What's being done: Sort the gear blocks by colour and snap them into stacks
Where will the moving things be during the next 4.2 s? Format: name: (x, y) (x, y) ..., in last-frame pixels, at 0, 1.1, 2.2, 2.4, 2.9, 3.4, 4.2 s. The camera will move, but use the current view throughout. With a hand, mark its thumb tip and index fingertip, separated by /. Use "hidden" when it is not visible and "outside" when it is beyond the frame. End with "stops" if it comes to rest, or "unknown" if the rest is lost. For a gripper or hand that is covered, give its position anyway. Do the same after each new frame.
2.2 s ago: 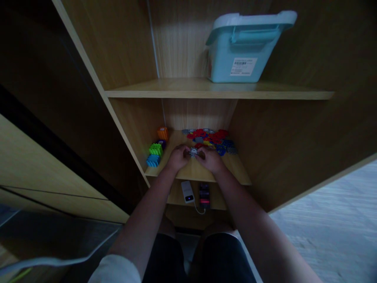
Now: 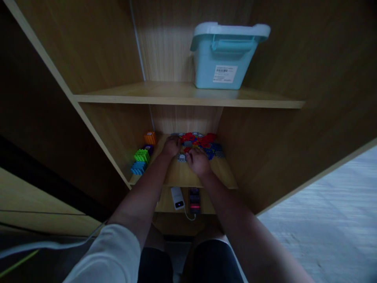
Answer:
grey gear block: hidden (178, 136) (183, 153) (181, 150) (182, 150) stops
left hand: (182, 141)/(181, 143) (177, 138)/(178, 137) (185, 154)/(182, 157) (182, 152)/(179, 148) (183, 153)/(179, 147) (182, 154)/(179, 150) (173, 148)/(174, 149)

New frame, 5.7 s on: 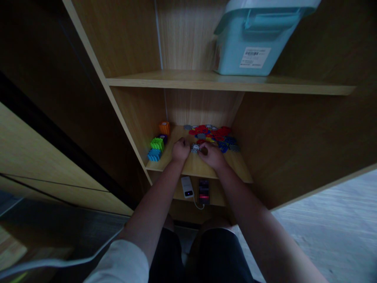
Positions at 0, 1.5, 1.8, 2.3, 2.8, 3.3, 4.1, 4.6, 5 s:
grey gear block: hidden (210, 126) hidden hidden hidden (200, 138) (198, 140) (196, 143) (195, 145)
left hand: (187, 141)/(189, 146) (186, 140)/(189, 144) (186, 140)/(189, 144) (186, 140)/(189, 144) (186, 140)/(189, 144) (197, 140)/(194, 133) (194, 142)/(196, 139) (185, 139)/(189, 139) (185, 140)/(189, 141)
right hand: (199, 151)/(199, 149) (208, 141)/(207, 141) (210, 133)/(209, 132) unknown

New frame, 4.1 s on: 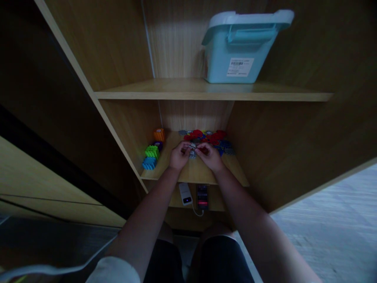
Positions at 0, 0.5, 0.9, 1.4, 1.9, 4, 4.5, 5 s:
left hand: (190, 148)/(191, 145) (180, 146)/(184, 145) (181, 147)/(185, 148) stops
right hand: (196, 150)/(197, 149) (193, 153)/(196, 152) (194, 155)/(196, 153) (194, 156)/(196, 155) (194, 157)/(196, 153) (203, 139)/(205, 135) (205, 137)/(206, 132) (202, 133)/(203, 132)

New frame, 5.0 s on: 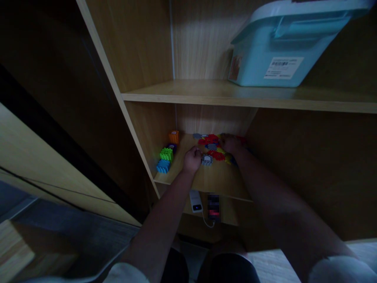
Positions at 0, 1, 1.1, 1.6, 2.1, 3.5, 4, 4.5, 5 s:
left hand: (198, 152)/(202, 154) (209, 155)/(211, 150) (207, 154)/(210, 151) (207, 153)/(208, 150) (197, 151)/(199, 146) (196, 152)/(200, 156) stops
right hand: (219, 138)/(219, 136) (212, 154)/(210, 152) (212, 155)/(211, 151) (213, 156)/(215, 153) (211, 159)/(213, 157) (210, 163)/(212, 159) (210, 163)/(212, 158) stops

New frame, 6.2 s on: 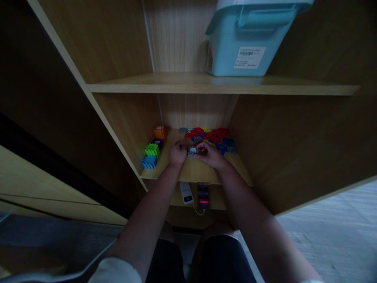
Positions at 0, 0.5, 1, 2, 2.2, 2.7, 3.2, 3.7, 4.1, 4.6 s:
grey gear block: (183, 130) (183, 130) (183, 130) (183, 130) (183, 130) (185, 129) (187, 127) (189, 125) (187, 138) (193, 143)
left hand: (183, 146)/(186, 149) (183, 146)/(186, 149) (183, 146)/(186, 149) (181, 144)/(184, 146) (182, 142)/(184, 142) (191, 130)/(192, 131) unknown
right hand: (195, 155)/(197, 148) (208, 145)/(209, 143) (209, 144)/(208, 143) (212, 147)/(217, 143) (211, 146)/(217, 143) (211, 145)/(216, 142) (210, 145)/(216, 142) (210, 145)/(216, 141) (211, 143)/(211, 139) (196, 148)/(198, 142)

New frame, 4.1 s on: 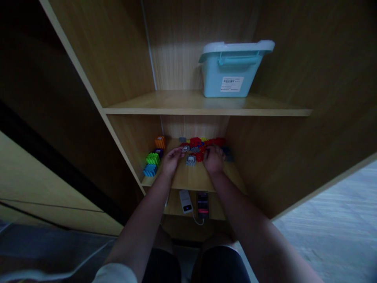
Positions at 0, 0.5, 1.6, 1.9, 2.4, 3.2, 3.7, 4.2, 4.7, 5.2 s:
grey gear block: (186, 148) (190, 153) (192, 157) stops
left hand: (181, 149)/(183, 148) (187, 154)/(188, 152) (181, 153)/(183, 153) (183, 156)/(185, 155) (183, 157)/(185, 156) (183, 156)/(185, 156) (184, 156)/(185, 156) (192, 165)/(188, 153) (191, 164)/(188, 154) (187, 162)/(185, 153)
right hand: (207, 152)/(208, 148) (194, 157)/(196, 151) (193, 161)/(196, 156) (193, 162)/(195, 157) stops

